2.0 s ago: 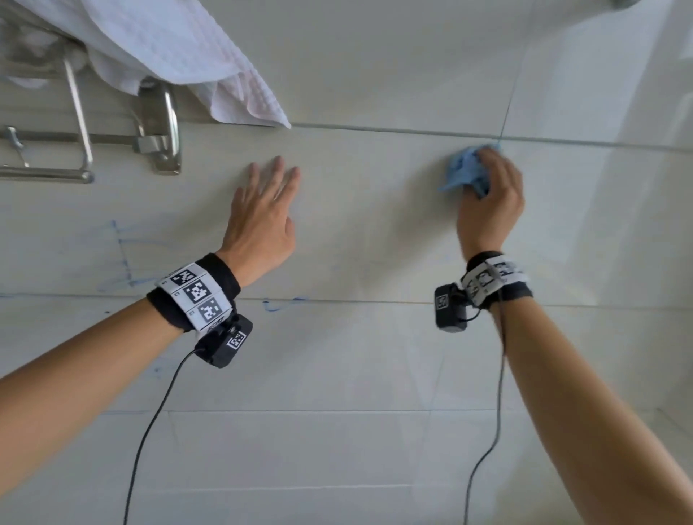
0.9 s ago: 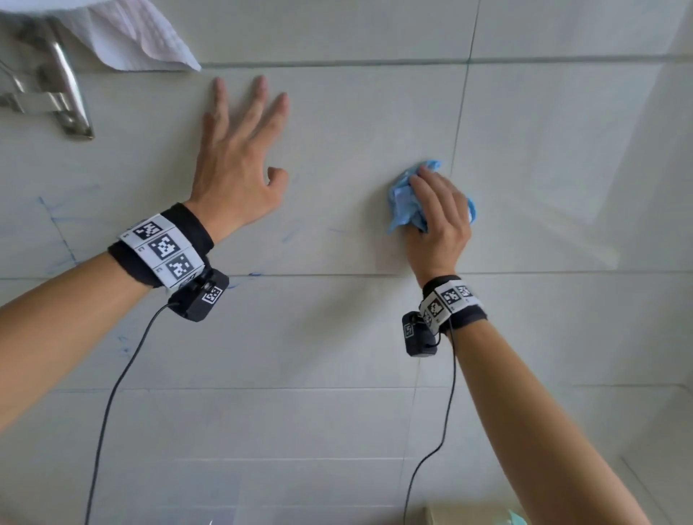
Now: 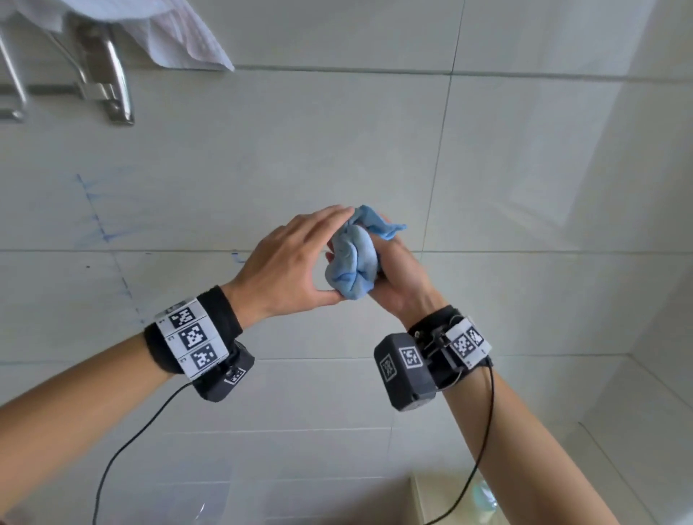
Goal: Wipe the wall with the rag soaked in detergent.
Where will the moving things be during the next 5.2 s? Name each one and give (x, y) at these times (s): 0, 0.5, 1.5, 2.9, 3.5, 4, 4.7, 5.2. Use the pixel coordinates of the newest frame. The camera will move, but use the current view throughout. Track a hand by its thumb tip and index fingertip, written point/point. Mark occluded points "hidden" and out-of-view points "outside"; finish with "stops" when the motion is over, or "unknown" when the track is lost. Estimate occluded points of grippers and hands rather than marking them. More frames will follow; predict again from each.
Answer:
blue rag: (355, 252) (320, 286) (248, 126) (356, 140) (354, 184) (367, 188) (393, 219) (411, 262)
left hand: (345, 292)/(344, 213) (316, 302)/(306, 272) (153, 151)/(168, 106) (153, 165)/(173, 118) (147, 175)/(175, 127) (155, 186)/(179, 136) (192, 214)/(211, 168) (259, 227)/(272, 181)
right hand: (353, 230)/(345, 229) (330, 267)/(302, 286) (241, 154)/(249, 130) (356, 162)/(357, 134) (353, 209)/(353, 180) (360, 205)/(370, 183) (388, 239)/(401, 217) (398, 281)/(405, 259)

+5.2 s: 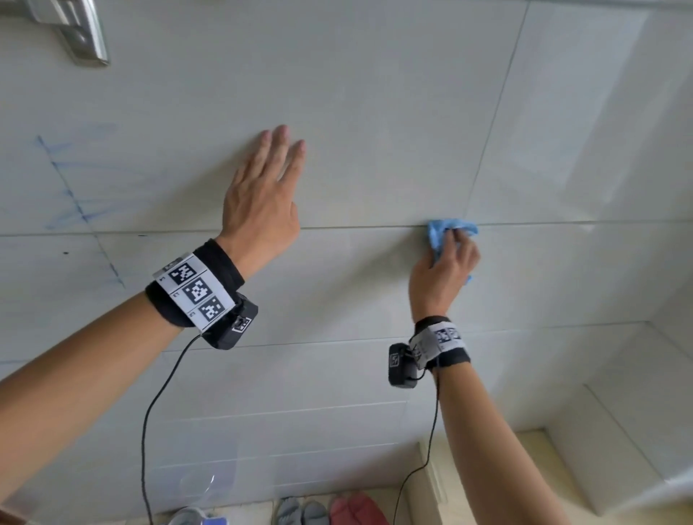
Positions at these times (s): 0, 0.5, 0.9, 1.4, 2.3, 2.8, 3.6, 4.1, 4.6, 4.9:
blue rag: (449, 237) (489, 244) (362, 261) (237, 256) (210, 358) (239, 325) (352, 209) (281, 222) (207, 165) (140, 194)
left hand: (281, 201)/(295, 143) (302, 212)/(319, 155) (241, 243)/(256, 184) (101, 275)/(115, 213) (189, 372)/(195, 373) (225, 315)/(243, 302) (217, 292)/(195, 264) (201, 318)/(207, 270) (49, 272)/(40, 223) outside
right hand: (435, 259)/(442, 234) (476, 258)/(474, 235) (370, 265)/(366, 238) (247, 271)/(230, 244) (228, 330)/(221, 317) (271, 320)/(249, 320) (325, 225)/(337, 208) (282, 248)/(263, 230) (203, 198)/(187, 176) (155, 223)/(129, 213)

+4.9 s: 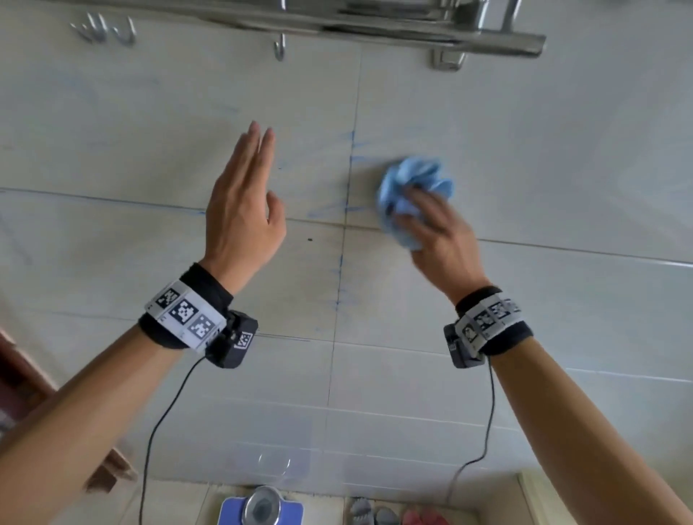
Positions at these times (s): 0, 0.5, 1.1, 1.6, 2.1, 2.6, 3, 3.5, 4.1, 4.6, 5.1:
blue rag: (413, 195) (386, 178) (377, 134) (198, 144) (150, 90) (80, 80) (1, 125) outside outside (10, 201) (124, 213)
left hand: (264, 191)/(259, 132) (227, 149)/(226, 90) (172, 167)/(175, 115) (50, 147)/(49, 87) outside outside outside outside outside outside outside
right hand: (417, 224)/(397, 211) (382, 207)/(375, 198) (357, 168)/(358, 157) (187, 174)/(188, 165) (134, 132)/(130, 114) (72, 127)/(62, 106) (5, 166)/outside outside (1, 200)/outside (16, 228)/(4, 218) (126, 236)/(114, 230)

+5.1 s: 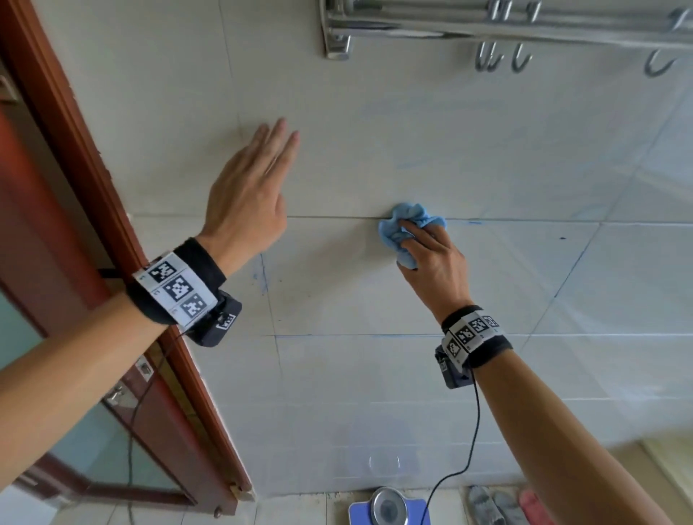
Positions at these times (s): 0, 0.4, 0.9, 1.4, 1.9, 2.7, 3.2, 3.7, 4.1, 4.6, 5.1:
blue rag: (409, 229) (427, 163) (325, 222) (490, 147) (397, 115) (411, 118) (529, 131) (571, 164) (681, 140) outside (653, 212)
left hand: (270, 189)/(288, 129) (262, 187)/(312, 124) (265, 181)/(311, 123) (309, 178)/(322, 105) (280, 187)/(270, 89) (224, 171)/(255, 110) (306, 155)/(336, 89) (431, 143)/(465, 92) (522, 156)/(559, 105) (539, 155)/(580, 103) (531, 163)/(577, 110)
right hand: (409, 251)/(399, 247) (403, 182)/(406, 167) (334, 259)/(313, 238) (465, 174)/(466, 144) (376, 159)/(369, 124) (396, 156)/(388, 121) (503, 159)/(500, 138) (561, 194)/(549, 172) (641, 170)/(646, 145) (670, 169)/(674, 146) (629, 224)/(626, 215)

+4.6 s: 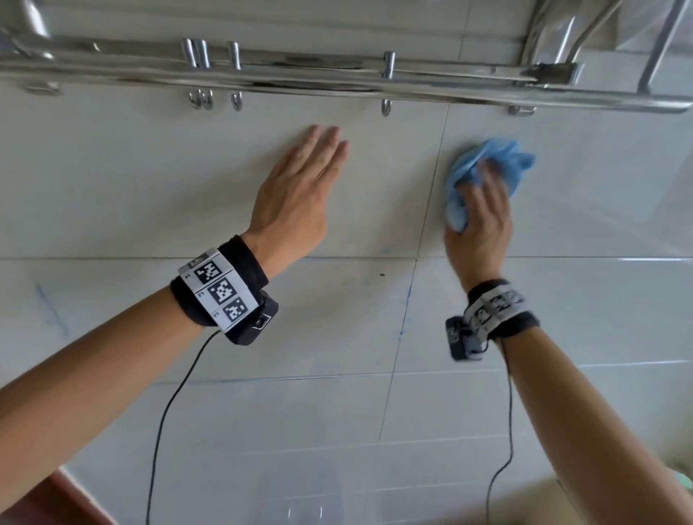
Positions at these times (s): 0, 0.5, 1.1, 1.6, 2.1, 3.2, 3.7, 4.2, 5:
blue rag: (485, 175) (460, 247) (501, 270) (463, 277) (408, 334) (422, 351) (445, 311) (456, 308) (421, 282)
left hand: (309, 192)/(337, 139) (304, 199)/(338, 147) (310, 207)/(343, 153) (313, 209)/(348, 158) (326, 224)/(355, 170) (326, 223)/(356, 177) (326, 220)/(359, 177) (371, 313)/(407, 313) (323, 227)/(356, 182)
right hand: (459, 204)/(457, 181) (442, 259)/(439, 250) (474, 281)/(480, 265) (436, 290)/(441, 271) (384, 349)/(388, 328) (415, 340)/(427, 334) (413, 325)/(438, 301) (423, 323)/(446, 294) (392, 302)/(403, 275)

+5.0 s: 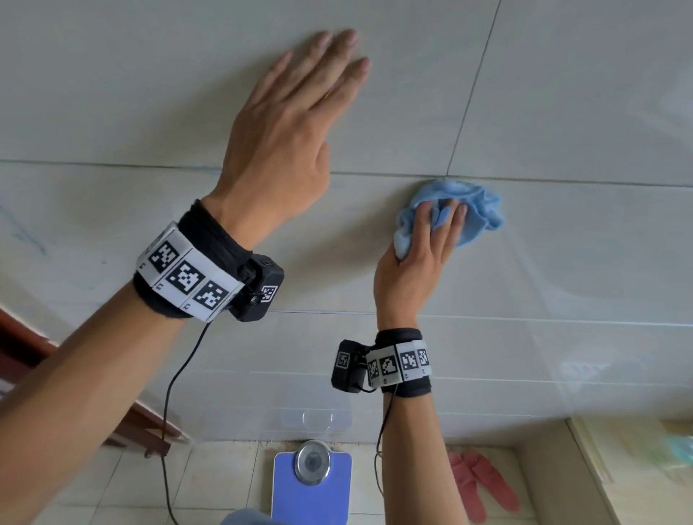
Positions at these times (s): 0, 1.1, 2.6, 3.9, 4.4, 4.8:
blue rag: (446, 213) (360, 161) (215, 202) outside outside (23, 207)
left hand: (309, 126)/(358, 49) (18, 111)/outside outside outside outside outside
right hand: (407, 237)/(423, 202) (315, 204)/(343, 148) (191, 237)/(189, 190) outside outside (28, 245)/outside

